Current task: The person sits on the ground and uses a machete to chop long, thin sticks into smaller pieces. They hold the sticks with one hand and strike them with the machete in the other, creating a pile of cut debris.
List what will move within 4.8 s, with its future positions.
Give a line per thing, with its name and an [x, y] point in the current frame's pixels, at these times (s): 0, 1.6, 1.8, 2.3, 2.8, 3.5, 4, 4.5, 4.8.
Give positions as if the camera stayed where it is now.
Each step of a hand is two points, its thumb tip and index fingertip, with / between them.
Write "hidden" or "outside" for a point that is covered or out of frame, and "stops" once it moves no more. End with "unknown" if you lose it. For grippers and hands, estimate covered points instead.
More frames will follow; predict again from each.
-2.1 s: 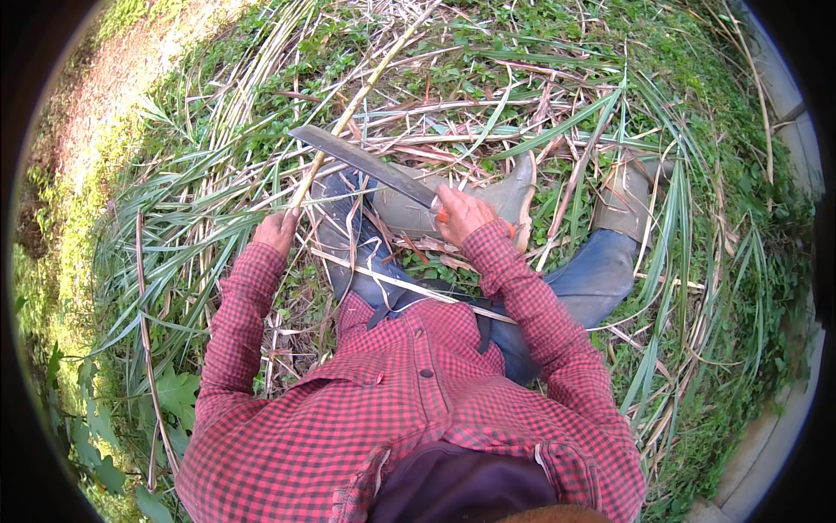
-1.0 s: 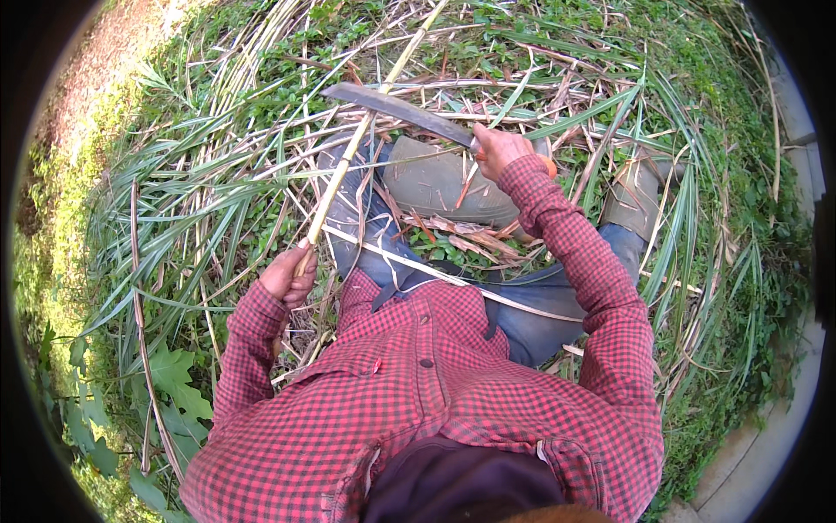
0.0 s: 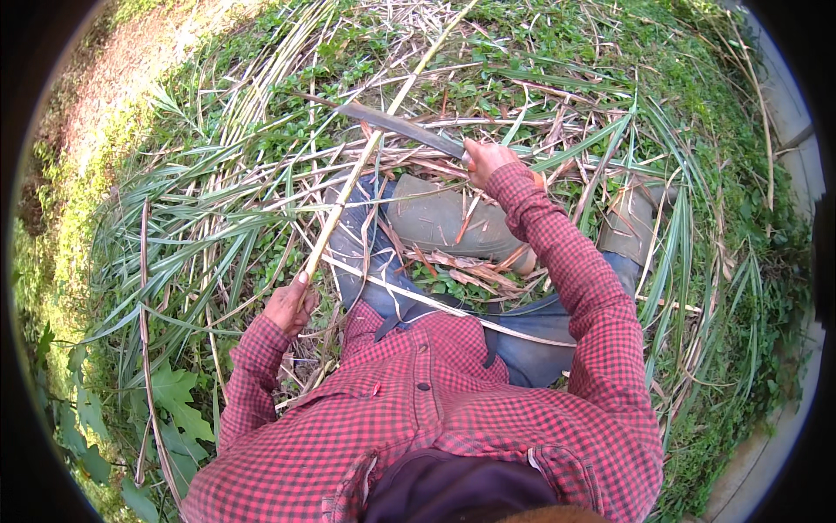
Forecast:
machete with orange handle: [435, 141] [461, 126] [428, 168] [475, 124] [479, 129] [514, 168] [446, 170] [483, 134] [462, 166]
long yellow-green cane stalk: [362, 160] [375, 205] [372, 210] [376, 204] [384, 195] [383, 165] [343, 216] [357, 220] [363, 231]
left hand: [304, 270]/[305, 309] [323, 303]/[321, 332] [324, 304]/[320, 334] [335, 309]/[335, 332] [344, 322]/[328, 322] [391, 161]/[380, 162] [339, 242]/[333, 256] [325, 279]/[323, 302] [331, 290]/[329, 314]
right hand: [472, 169]/[473, 159] [482, 156]/[483, 144] [475, 167]/[474, 157] [492, 145]/[498, 137] [500, 165]/[506, 154] [514, 227]/[524, 219] [478, 202]/[483, 188] [504, 177]/[510, 165] [505, 195]/[508, 184]

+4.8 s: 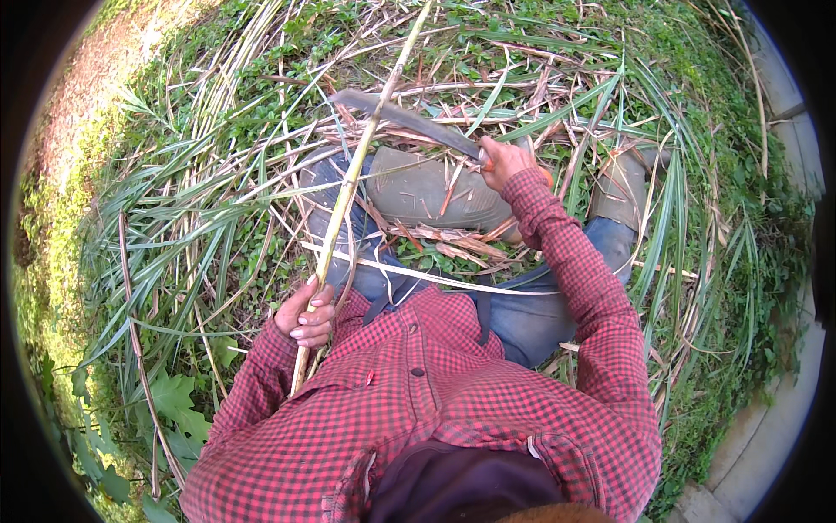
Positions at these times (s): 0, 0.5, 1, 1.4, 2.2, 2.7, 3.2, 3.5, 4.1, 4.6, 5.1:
machete with orange handle: [441, 133] [475, 101] [445, 126] [451, 118] [458, 95] [482, 150] [483, 158] [483, 149] [379, 114] [461, 63] [445, 123]
long yellow-green cane stalk: [340, 212] [344, 212] [350, 200] [359, 173] [365, 159] [357, 198] [376, 146] [325, 138] [254, 179] stops
left hand: [312, 276]/[312, 302] [316, 276]/[315, 307] [319, 275]/[323, 307] [323, 271]/[337, 294] [348, 277]/[348, 286] [336, 275]/[331, 274] [380, 155]/[363, 150] [330, 137]/[316, 142] [234, 244]/[219, 246] [221, 262]/[211, 255] [232, 235]/[222, 236]
right hand: [489, 160]/[491, 149] [502, 145]/[505, 131] [495, 157]/[493, 140] [492, 145]/[494, 134] [488, 119]/[492, 110] [497, 202]/[505, 188] [497, 212]/[505, 194] [498, 203]/[507, 187] [429, 146]/[434, 130] [470, 104]/[478, 97] [457, 174]/[465, 160]

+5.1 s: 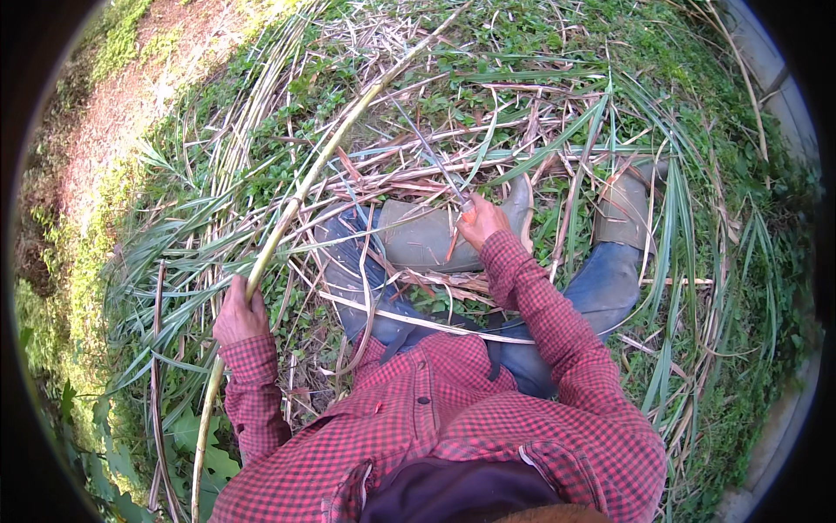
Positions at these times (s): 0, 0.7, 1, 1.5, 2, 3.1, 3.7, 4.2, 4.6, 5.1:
machete with orange handle: [444, 171] [450, 102] [437, 120] [499, 182] [501, 184] [506, 180] [500, 180] [505, 158] [439, 186] [452, 162]
long yellow-green cane stalk: [274, 241] [280, 254] [268, 238] [190, 191] [166, 195] [232, 242] [363, 237] [373, 208] [353, 230] [351, 237]
left hand: [253, 288]/[244, 288] [258, 308]/[246, 314] [240, 295]/[225, 300] [156, 267]/[143, 283] [139, 285]/[126, 293] [159, 374]/[157, 376] [367, 169]/[348, 164] [380, 197]/[378, 207] [339, 300]/[327, 296] [335, 321]/[323, 315]
right hand: [460, 219]/[467, 204] [465, 137]/[473, 128] [468, 154]/[474, 139] [499, 216]/[508, 199] [497, 215]/[505, 205] [501, 211]/[510, 210] [501, 212]/[509, 211] [502, 197]/[515, 195] [484, 203]/[486, 190] [492, 186]/[496, 174]

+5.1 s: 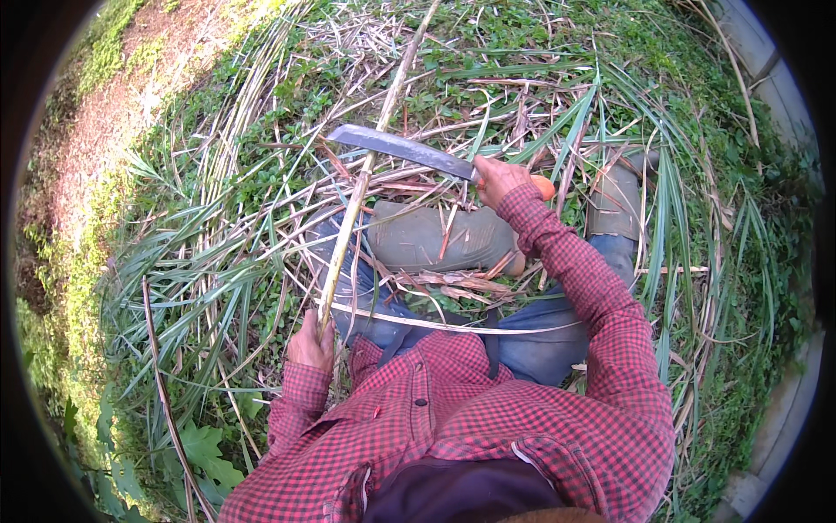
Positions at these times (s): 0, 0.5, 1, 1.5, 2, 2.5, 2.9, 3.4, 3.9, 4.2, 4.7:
machete with orange handle: [440, 161] [491, 107] [463, 149] [458, 195] [499, 128] [484, 141] [458, 227] [487, 169] [493, 144] [499, 139] [479, 176]
long yellow-green cane stalk: [342, 241] [358, 271] [363, 283] [358, 292] [357, 287] [371, 293] [370, 304] [373, 297] [376, 295] [376, 297] [369, 300]
left hand: [330, 326]/[318, 321] [335, 369]/[326, 363] [346, 375]/[347, 376] [341, 355]/[331, 340] [333, 361]/[322, 342] [348, 356]/[342, 357] [350, 345]/[358, 362] [353, 348]/[358, 359] [354, 342]/[362, 361] [351, 340]/[359, 364] [359, 348]/[356, 354]
right hand: [481, 183]/[485, 171] [506, 138]/[510, 131] [506, 159]/[505, 148] [503, 193]/[501, 183] [514, 150]/[519, 145] [504, 160]/[512, 156] [499, 230]/[495, 219] [519, 183]/[520, 173] [516, 168]/[519, 161] [519, 168]/[523, 158] [512, 183]/[511, 173]

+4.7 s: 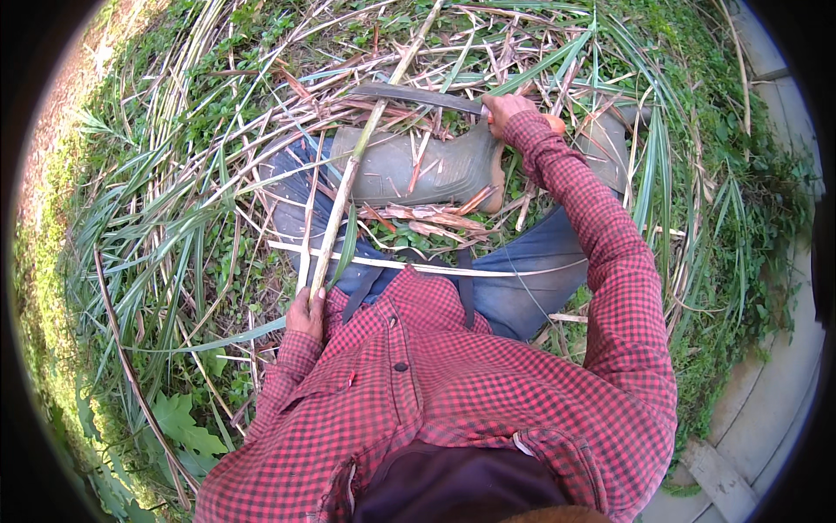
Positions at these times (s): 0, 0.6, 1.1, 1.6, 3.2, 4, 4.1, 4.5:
machete with orange handle: [457, 103] [479, 75] [455, 97] [485, 56] [535, 92] [541, 103] stops
long yellow-green cane stalk: [330, 235] [323, 236] [336, 216] [320, 216] [329, 189] [405, 180] [401, 162] [425, 121]
left hand: [322, 292]/[318, 297] [316, 293]/[306, 290] [316, 306]/[307, 301] [299, 309]/[288, 308] [301, 264]/[306, 293] [433, 98]/[423, 65] [354, 179]/[346, 137] [317, 334]/[328, 346]
right hand: [494, 114]/[493, 104] [495, 105]/[500, 100] [475, 103]/[479, 97] [492, 83]/[499, 82] [506, 112]/[514, 100] [446, 67]/[443, 64] [484, 21]/[474, 34] outside

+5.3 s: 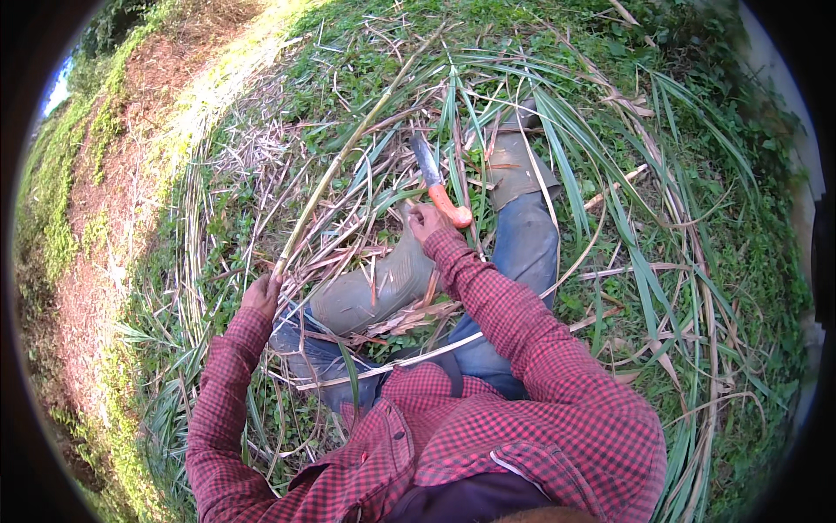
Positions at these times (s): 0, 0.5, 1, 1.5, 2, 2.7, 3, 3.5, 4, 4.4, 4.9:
machete with orange handle: [432, 178] [433, 177] [356, 185] [376, 152] [393, 132] [410, 125] [396, 137] [421, 147] [405, 163] stops
long yellow-green cane stalk: [287, 251] [251, 328] [218, 321] [215, 340] [215, 338] [231, 329] [241, 326] [258, 360] [260, 366] [258, 330] [310, 310]
left hand: [278, 275]/[272, 284] [227, 415]/[215, 416] [177, 430]/[172, 434] [169, 460]/[164, 462] [174, 450]/[172, 457] [199, 449]/[193, 459] [213, 455]/[212, 461] [238, 452]/[235, 454] [253, 443]/[245, 446] [226, 447]/[204, 440] [296, 436]/[310, 441]
right hand: [412, 216]/[416, 211] [435, 210]/[449, 193] [412, 211]/[412, 192] [428, 165]/[427, 152] [418, 162]/[422, 150] [430, 159]/[439, 147] [426, 166]/[433, 154] [422, 176]/[440, 168] [314, 208]/[312, 213] [275, 126]/[270, 130] [363, 43]/[356, 50]

